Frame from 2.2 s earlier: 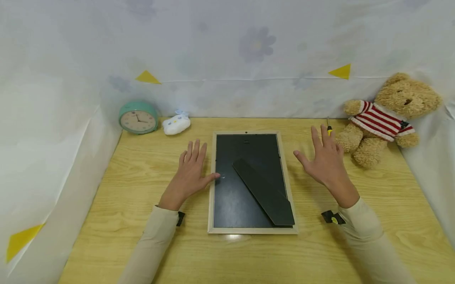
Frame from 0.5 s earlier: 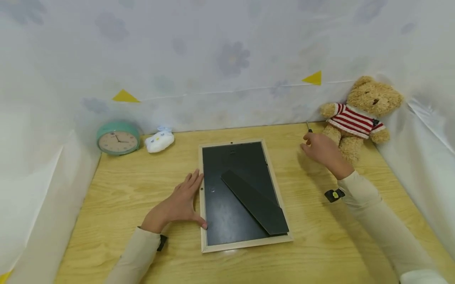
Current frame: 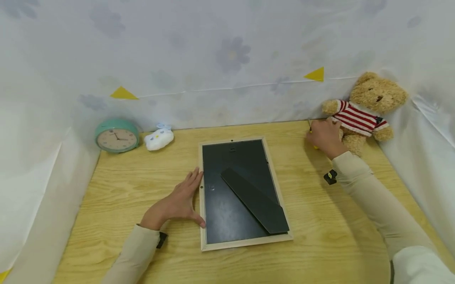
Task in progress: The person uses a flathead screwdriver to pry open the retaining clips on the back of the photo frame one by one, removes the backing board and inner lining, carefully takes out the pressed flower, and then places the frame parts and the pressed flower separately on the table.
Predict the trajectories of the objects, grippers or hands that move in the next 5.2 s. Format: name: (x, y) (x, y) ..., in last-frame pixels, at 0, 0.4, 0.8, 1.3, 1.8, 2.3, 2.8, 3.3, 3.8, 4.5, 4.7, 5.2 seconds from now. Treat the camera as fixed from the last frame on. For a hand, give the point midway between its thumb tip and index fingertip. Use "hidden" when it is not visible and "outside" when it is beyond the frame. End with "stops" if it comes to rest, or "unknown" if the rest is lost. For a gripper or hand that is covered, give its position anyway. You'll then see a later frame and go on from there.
yellow and black flathead screwdriver: (312, 131) (309, 130) (306, 128) (288, 131) (268, 141) (251, 159) (244, 168) (239, 160) (235, 167) (232, 170) stops
right hand: (315, 136) (315, 137) (312, 136) (294, 138) (266, 144) (249, 161) (244, 170) (239, 164) (234, 169) (233, 172) stops

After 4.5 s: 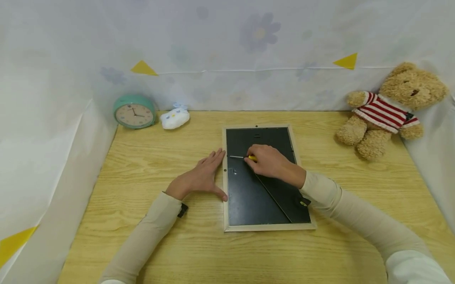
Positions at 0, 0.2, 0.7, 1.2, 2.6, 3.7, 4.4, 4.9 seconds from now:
right hand: (248, 159) (247, 159) (247, 159) (246, 159) (241, 155) (226, 150) (215, 153) (226, 154)

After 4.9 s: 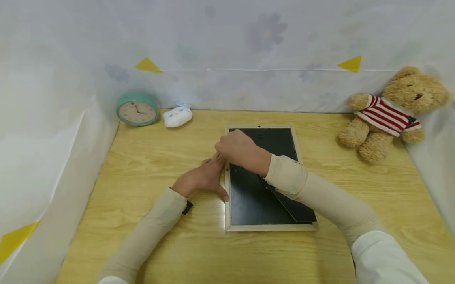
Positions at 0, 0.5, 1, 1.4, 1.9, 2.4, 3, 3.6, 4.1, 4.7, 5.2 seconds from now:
yellow and black flathead screwdriver: hidden (238, 154) (274, 161) (293, 180) (281, 221) (285, 221) (299, 215) (311, 202) (320, 195) (326, 185) (328, 177)
left hand: (234, 173) (231, 172) (229, 155) (235, 134) (241, 129) (236, 130) (228, 136) (219, 143) (214, 151) (214, 163) (220, 174)
right hand: (228, 154) (241, 155) (272, 164) (289, 183) (277, 225) (281, 226) (297, 222) (309, 207) (316, 199) (321, 185) (323, 176)

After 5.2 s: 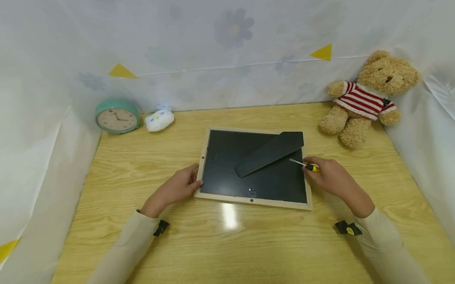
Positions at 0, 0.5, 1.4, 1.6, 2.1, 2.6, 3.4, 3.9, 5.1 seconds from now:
yellow and black flathead screwdriver: (310, 166) (309, 159) (300, 150) (284, 149) (238, 152) (224, 156) (221, 158) (220, 158) (213, 155)
right hand: (305, 166) (305, 159) (297, 154) (283, 153) (239, 155) (225, 159) (223, 163) (220, 162) (215, 154)

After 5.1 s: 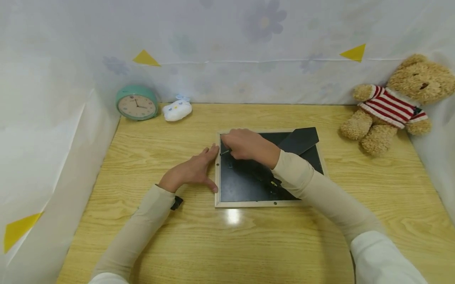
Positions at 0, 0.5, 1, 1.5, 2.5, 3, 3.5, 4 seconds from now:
yellow and black flathead screwdriver: (230, 151) hidden hidden hidden hidden (242, 143) (278, 176) (281, 206)
left hand: (221, 167) (220, 166) (220, 165) (223, 166) (221, 168) (221, 159) (227, 134) (229, 134)
right hand: (232, 150) (226, 147) (225, 147) (218, 150) (216, 152) (240, 147) (273, 182) (275, 206)

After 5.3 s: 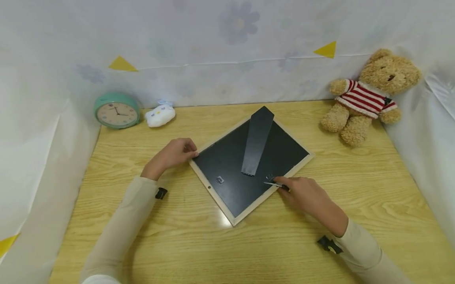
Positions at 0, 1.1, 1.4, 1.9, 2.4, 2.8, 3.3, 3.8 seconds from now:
yellow and black flathead screwdriver: (283, 187) (290, 161) (291, 156) (293, 151) (284, 148) (252, 164) (240, 168) (237, 168)
left hand: (199, 153) (209, 170) (213, 174) (220, 176) stops
right hand: (278, 187) (285, 160) (286, 155) (289, 151) (281, 152) (254, 167) (243, 171) (239, 170)

